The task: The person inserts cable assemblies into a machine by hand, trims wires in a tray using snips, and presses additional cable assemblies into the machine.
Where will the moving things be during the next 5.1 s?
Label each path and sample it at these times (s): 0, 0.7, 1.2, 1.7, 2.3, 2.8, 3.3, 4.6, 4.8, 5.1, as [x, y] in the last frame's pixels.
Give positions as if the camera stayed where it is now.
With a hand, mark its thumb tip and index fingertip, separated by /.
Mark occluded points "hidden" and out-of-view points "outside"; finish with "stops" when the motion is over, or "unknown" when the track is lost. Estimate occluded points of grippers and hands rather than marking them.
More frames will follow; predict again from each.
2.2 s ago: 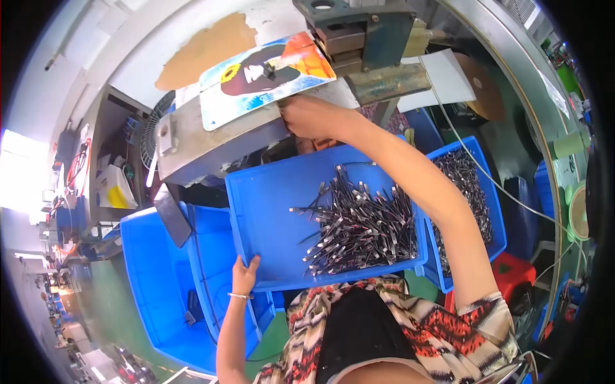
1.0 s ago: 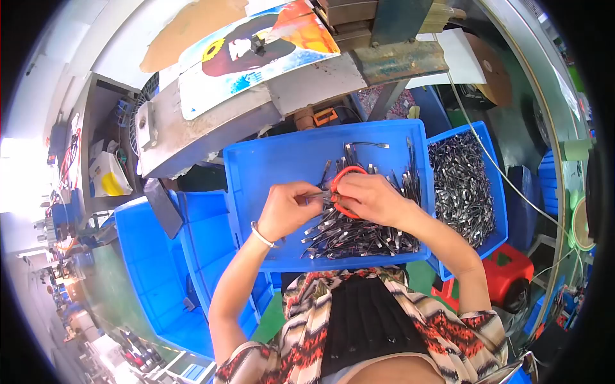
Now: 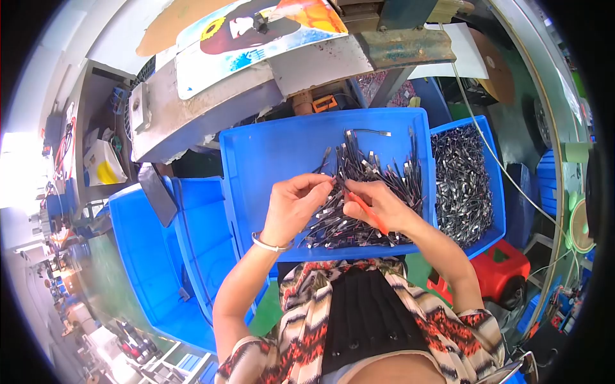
red-handled snips: [363, 207] [353, 218] [362, 203] [359, 204] [365, 212] [361, 218] [362, 217] [361, 185] [349, 199] [349, 200]
short black cable assembly: [334, 182] [326, 197] [324, 184] [322, 173] [335, 187] [332, 191] [333, 191] [316, 191] [313, 191] [308, 195]
left hand: [327, 185]/[331, 183] [320, 195]/[323, 191] [312, 171]/[315, 165] [321, 178]/[321, 170] [329, 190]/[330, 186] [328, 194]/[329, 193] [328, 195]/[331, 193] [313, 189]/[310, 184] [310, 205]/[311, 195] [308, 207]/[307, 203]
right hand: [340, 209]/[355, 204] [336, 213]/[348, 206] [344, 197]/[353, 201] [343, 201]/[352, 194] [346, 209]/[355, 208] [345, 217]/[349, 211] [348, 214]/[351, 209] [343, 178]/[349, 173] [332, 203]/[336, 194] [323, 192]/[331, 196]

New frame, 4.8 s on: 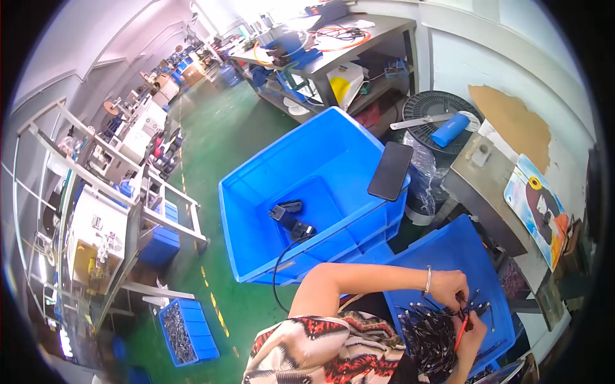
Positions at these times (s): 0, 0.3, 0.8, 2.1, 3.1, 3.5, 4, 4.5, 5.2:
red-handled snips: [463, 328] [467, 329] [462, 325] [464, 333] [487, 350] [534, 284] [519, 256] [530, 256] [530, 256]
shallow blue tray of cables: [450, 300] [450, 300] [450, 300] [450, 300] [450, 300] [439, 308] [441, 307] stops
left hand: [455, 309]/[460, 305] [456, 308]/[456, 306] [468, 294]/[466, 300] [466, 303]/[465, 307] [462, 295]/[457, 300] [412, 254]/[407, 252] [408, 259]/[402, 249] [446, 264]/[445, 270] [491, 322]/[493, 316]
right hand: [455, 320]/[463, 319] [466, 311]/[463, 317] [469, 309]/[462, 315] [455, 325]/[460, 330] [491, 324]/[498, 335] [535, 285]/[538, 285] [525, 253]/[526, 244] [462, 320]/[467, 311] [468, 328]/[474, 324]

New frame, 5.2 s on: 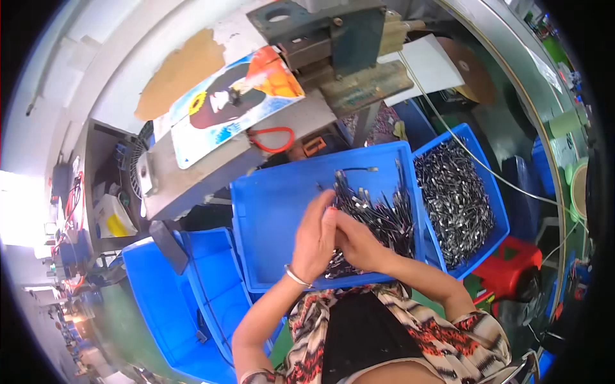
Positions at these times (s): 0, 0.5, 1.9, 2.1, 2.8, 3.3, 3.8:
short black cable assembly: [358, 169] [355, 169] [279, 61] [281, 62] [287, 64] [266, 74] [266, 74]
left hand: [331, 209]/[330, 197] [322, 164]/[303, 136] [271, 63]/[264, 67] [273, 60]/[270, 61] [266, 69]/[277, 64] [224, 77]/[227, 69] [246, 266]/[235, 256]
right hand: [333, 231]/[331, 222] [360, 181]/[356, 173] [432, 183]/[441, 170] [421, 182]/[428, 167] [400, 198]/[400, 201] [395, 202]/[393, 197] [399, 203]/[397, 200]

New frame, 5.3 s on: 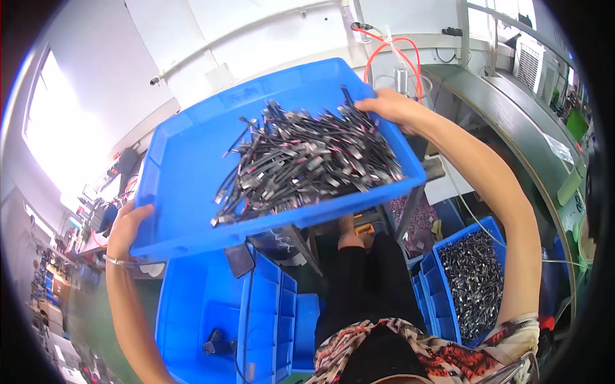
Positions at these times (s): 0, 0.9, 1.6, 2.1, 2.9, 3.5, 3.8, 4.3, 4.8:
shallow blue tray of cables: [274, 158] [290, 138] [297, 147] [301, 144] stops
left hand: [149, 206]/[154, 199] [228, 156]/[228, 156] [239, 165]/[237, 166] [303, 143]/[309, 139] [348, 149]/[350, 151] [353, 149]/[350, 149] [353, 148]/[350, 152] [350, 149]/[346, 151] [358, 150]/[352, 152]
right hand: [355, 106]/[357, 112] [339, 113]/[343, 109] [314, 94]/[314, 87] [432, 128]/[435, 130] [473, 163]/[472, 167] [456, 177]/[455, 183] [408, 226]/[428, 227] [428, 207]/[432, 223] [404, 238]/[412, 252]

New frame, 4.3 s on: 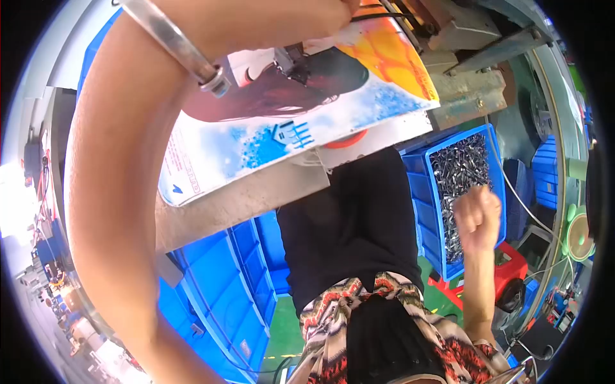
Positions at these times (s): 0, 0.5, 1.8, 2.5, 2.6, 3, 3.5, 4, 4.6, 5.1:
short black cable assembly: [373, 16] [373, 14] [375, 26] [379, 22] [379, 21] [372, 5] [393, 133] [390, 231] [396, 239] [393, 240]
short black cable assembly: hidden hidden hidden hidden hidden hidden hidden hidden [378, 12] [392, 17]
left hand: [328, 13]/[307, 21] [371, 23]/[339, 29] [329, 23]/[328, 22] [318, 21]/[355, 17] [322, 23]/[358, 17] [344, 25]/[329, 20] [377, 271]/[368, 272] [171, 21]/[175, 21] [336, 16]/[329, 14] [360, 17]/[364, 18]
right hand: [485, 186]/[483, 216] [425, 214]/[433, 242] [394, 232]/[406, 255] [377, 234]/[392, 256] [376, 234]/[390, 256] [377, 252]/[395, 273] [399, 193]/[355, 220] [405, 198]/[375, 235] [406, 214]/[382, 245] [404, 215]/[382, 247]

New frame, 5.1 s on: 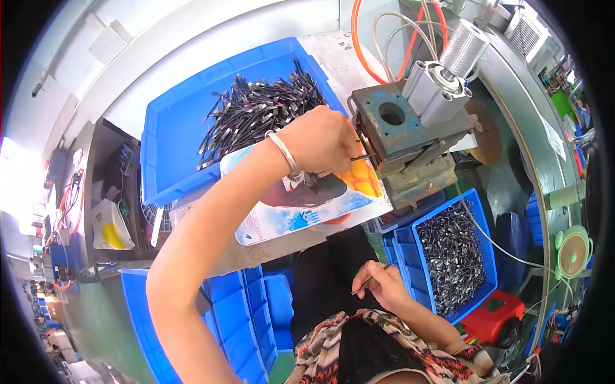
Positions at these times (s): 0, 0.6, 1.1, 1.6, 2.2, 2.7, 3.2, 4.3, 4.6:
short black cable assembly: [368, 279] [368, 277] [375, 275] [364, 273] [370, 272] [369, 280] [369, 280] [370, 280] [389, 258]
short black cable assembly: [358, 158] [362, 155] [364, 219] [362, 275] [368, 274] [367, 282] [367, 282] [368, 282] [388, 260]
short black cable assembly: hidden hidden hidden hidden hidden [346, 153] [357, 154] [352, 156] [361, 191]
left hand: [343, 161]/[346, 159] [341, 162]/[354, 158] [341, 198]/[335, 195] [289, 107]/[280, 113] [282, 112]/[278, 104] [325, 167]/[331, 158] [337, 158]/[339, 152] [331, 159]/[338, 151] [347, 219]/[343, 217]
right hand: [373, 262]/[361, 283] [369, 262]/[355, 283] [379, 254]/[363, 283] [376, 245]/[363, 268] [375, 247]/[364, 273] [373, 258]/[364, 282] [372, 259]/[366, 273] [380, 252]/[363, 273] [385, 246]/[373, 269]

